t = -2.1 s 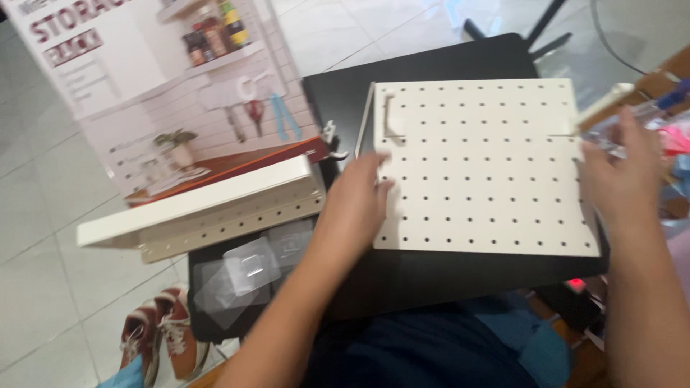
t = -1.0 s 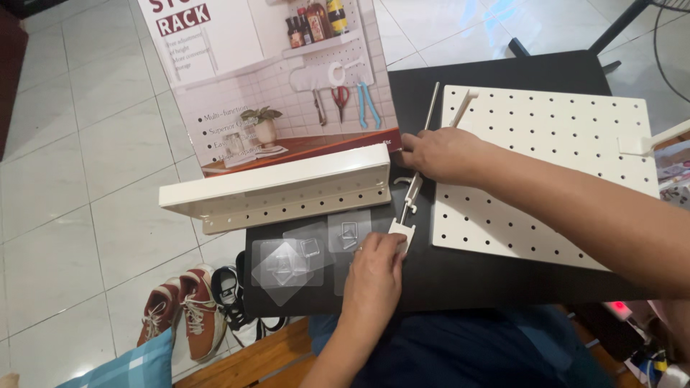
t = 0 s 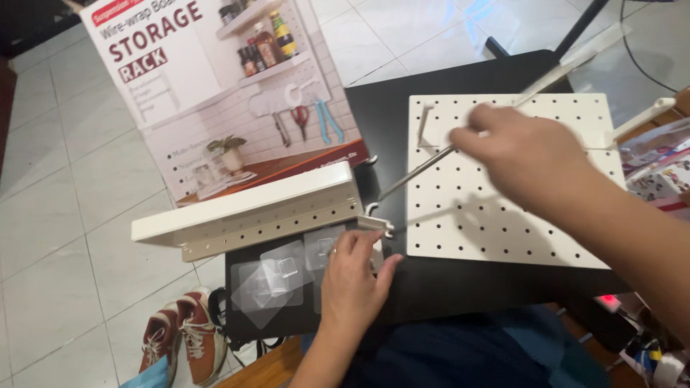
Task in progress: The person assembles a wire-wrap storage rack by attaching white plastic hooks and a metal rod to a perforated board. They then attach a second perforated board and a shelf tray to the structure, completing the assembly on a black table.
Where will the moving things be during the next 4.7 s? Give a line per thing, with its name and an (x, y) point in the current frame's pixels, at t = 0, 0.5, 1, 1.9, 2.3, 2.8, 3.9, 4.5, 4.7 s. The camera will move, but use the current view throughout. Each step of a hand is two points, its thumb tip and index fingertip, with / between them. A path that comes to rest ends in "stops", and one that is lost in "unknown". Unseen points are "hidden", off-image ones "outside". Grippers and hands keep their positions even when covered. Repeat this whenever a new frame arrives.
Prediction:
metal rod: (498, 116) (580, 111) (548, 107) (567, 106) (562, 102) (557, 104) (581, 108) (553, 107) (552, 106)
white rod bracket arm: (425, 127) (426, 121) (433, 128) (428, 132) (427, 118) (429, 120) (440, 126) stops
left hand: (396, 258)/(380, 233) (431, 128)/(428, 86) (434, 108)/(435, 95) (423, 108)/(429, 98) (416, 89)/(431, 108) (425, 95)/(431, 116) (497, 103)/(494, 92) (546, 110)/(563, 107) (549, 109)/(560, 105)
right hand: (487, 148)/(460, 140) (542, 122)/(537, 111) (524, 120)/(518, 109) (518, 114)/(526, 111) (517, 109)/(515, 103) (503, 112)/(502, 109) (688, 98)/(636, 99) (687, 99)/(647, 109) (682, 98)/(635, 110)

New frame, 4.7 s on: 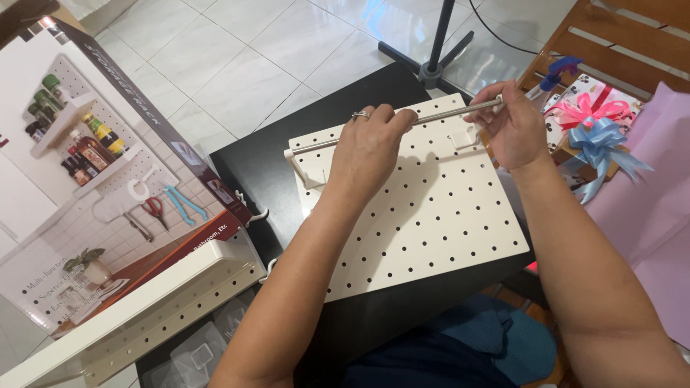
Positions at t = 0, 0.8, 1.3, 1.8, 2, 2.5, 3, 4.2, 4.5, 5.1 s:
metal rod: (397, 126) (392, 128) (390, 127) (384, 130) (382, 132) (392, 135) (375, 146) (357, 153) stops
white rod bracket arm: (301, 170) (301, 170) (301, 170) (301, 170) (301, 170) (301, 170) (305, 182) (220, 223) stops
white rod bracket arm: (483, 120) (480, 120) (479, 119) (463, 135) (462, 137) (479, 136) (454, 158) (437, 158) stops
left hand: (397, 128)/(406, 122) (399, 125)/(408, 119) (392, 128)/(406, 120) (410, 126)/(409, 126) (406, 128)/(413, 125) (285, 110)/(293, 108) (307, 140)/(310, 129) (294, 205)/(290, 187) (320, 218)/(307, 181) (314, 212)/(296, 174)
right hand: (516, 82)/(485, 100) (515, 80)/(484, 101) (512, 78)/(478, 102) (492, 89)/(478, 109) (497, 86)/(482, 106) (529, 69)/(487, 91) (482, 95)/(464, 102) (518, 132)/(509, 119) (475, 174)/(468, 150) (441, 160)/(439, 134)

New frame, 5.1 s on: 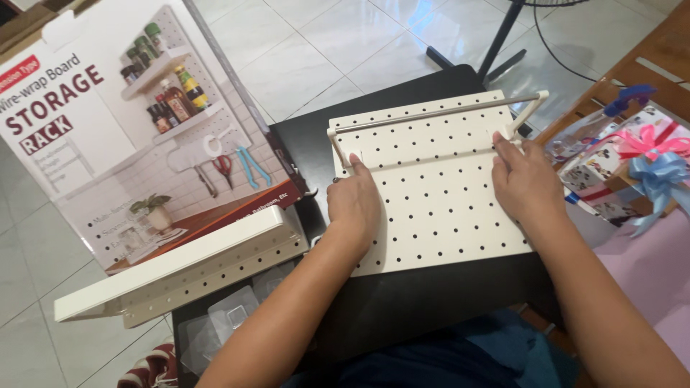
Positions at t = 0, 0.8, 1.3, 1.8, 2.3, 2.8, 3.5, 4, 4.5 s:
metal rod: (436, 113) (436, 113) (436, 113) (422, 87) (420, 85) (420, 77) (423, 109) (420, 110) (424, 106)
white rod bracket arm: (340, 150) (340, 150) (340, 150) (329, 136) (330, 136) (327, 121) (349, 153) (349, 151) (333, 148)
white rod bracket arm: (524, 114) (524, 114) (517, 108) (511, 99) (507, 98) (507, 94) (501, 121) (499, 125) (511, 106)
left hand: (361, 193)/(349, 154) (358, 182)/(344, 146) (329, 136)/(295, 97) (323, 127)/(324, 114) (320, 114)/(329, 112) (329, 131)/(328, 124) (341, 110)/(340, 110) (332, 117)/(344, 112) (272, 88)/(269, 74)
right hand: (496, 160)/(497, 135) (490, 149)/(490, 125) (523, 103)/(530, 80) (514, 92)/(510, 79) (520, 78)/(509, 78) (519, 74)/(499, 81) (516, 83)/(497, 75) (512, 84)/(497, 95) (608, 27)/(541, 31)

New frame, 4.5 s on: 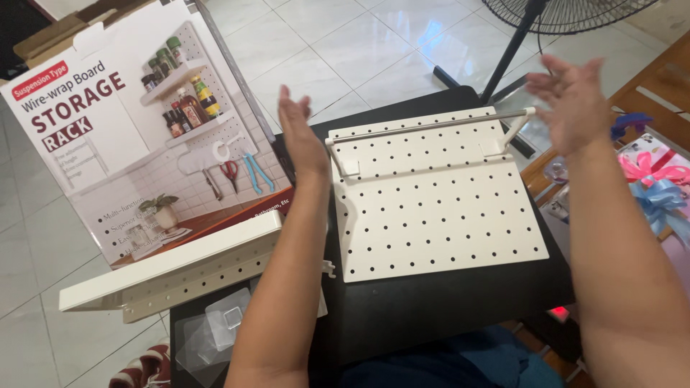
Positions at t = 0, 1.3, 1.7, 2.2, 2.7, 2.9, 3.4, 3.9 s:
left hand: (287, 103)/(284, 89) (330, 88)/(319, 80) (487, 133)/(487, 120) (483, 128)/(481, 127) (425, 106)/(421, 97) (368, 201)/(366, 180) (362, 200)/(351, 167) (367, 206)/(350, 167)
right hand: (603, 62)/(543, 62) (567, 52)/(490, 61) (542, 86)/(522, 119) (526, 92)/(520, 131) (573, 100)/(550, 107) (522, 142)/(515, 151) (485, 172)/(483, 159) (486, 172)/(482, 154)

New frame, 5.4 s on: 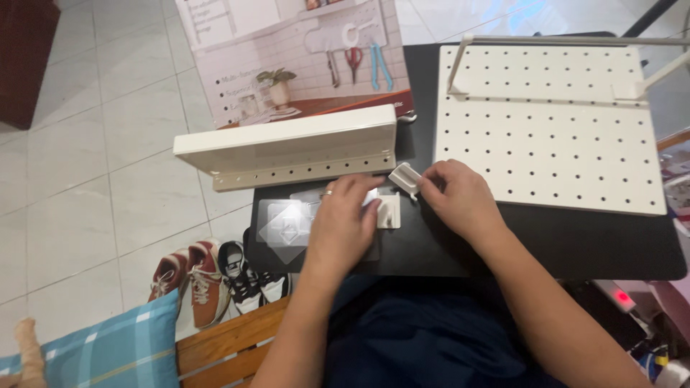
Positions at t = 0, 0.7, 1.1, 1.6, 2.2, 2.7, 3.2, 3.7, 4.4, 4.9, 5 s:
small white plastic hook: (405, 178) (481, 170) (484, 174) (655, 166) (646, 184) (644, 167) (630, 190) (642, 190) stops
small white plastic hook: (388, 211) (388, 211) (388, 211) (388, 211) (388, 211) (388, 211) (388, 211) (388, 211) (395, 211) (498, 203) (537, 198)
left hand: (377, 202)/(380, 177) (479, 179)/(490, 180) (481, 183)/(494, 192) (558, 229)/(564, 204) (557, 246)/(575, 199) (559, 250)/(572, 196) (558, 252)/(568, 197) (551, 237)/(574, 203) (403, 222)/(398, 213) (507, 215)/(502, 200) (522, 215)/(524, 169)
right hand: (422, 183)/(428, 182) (494, 202)/(506, 176) (489, 196)/(497, 181) (657, 175)/(657, 171) (655, 189)/(654, 185) (646, 165)/(649, 172) (629, 204)/(632, 200) (653, 207)/(680, 189) (438, 222)/(436, 210) (502, 221)/(509, 211) (546, 207)/(556, 202)

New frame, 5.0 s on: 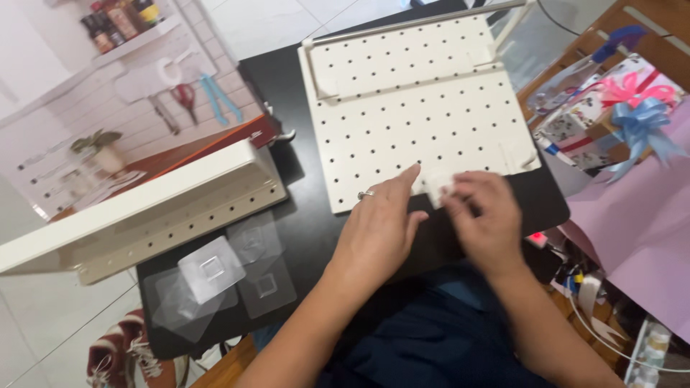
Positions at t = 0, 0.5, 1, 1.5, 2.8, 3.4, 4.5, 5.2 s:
small white plastic hook: (439, 188) (461, 174) (467, 153) (462, 146) (462, 169) stops
small white plastic hook: (280, 129) (280, 129) (280, 129) (280, 129) (280, 129) hidden (375, 167) (375, 167)
left hand: (422, 217)/(412, 170) (437, 241)/(431, 185) (439, 238)/(434, 184) (440, 237)/(435, 184) (375, 183)/(374, 143) (314, 141)/(298, 126) (379, 151)/(373, 163) (383, 148)/(375, 160)
right hand: (447, 197)/(454, 190) (468, 180)/(473, 172) (466, 152)/(483, 154) (462, 143)/(482, 147) (462, 181)/(471, 168) (422, 215)/(418, 195) (417, 216)/(412, 196) (401, 216)/(396, 195)

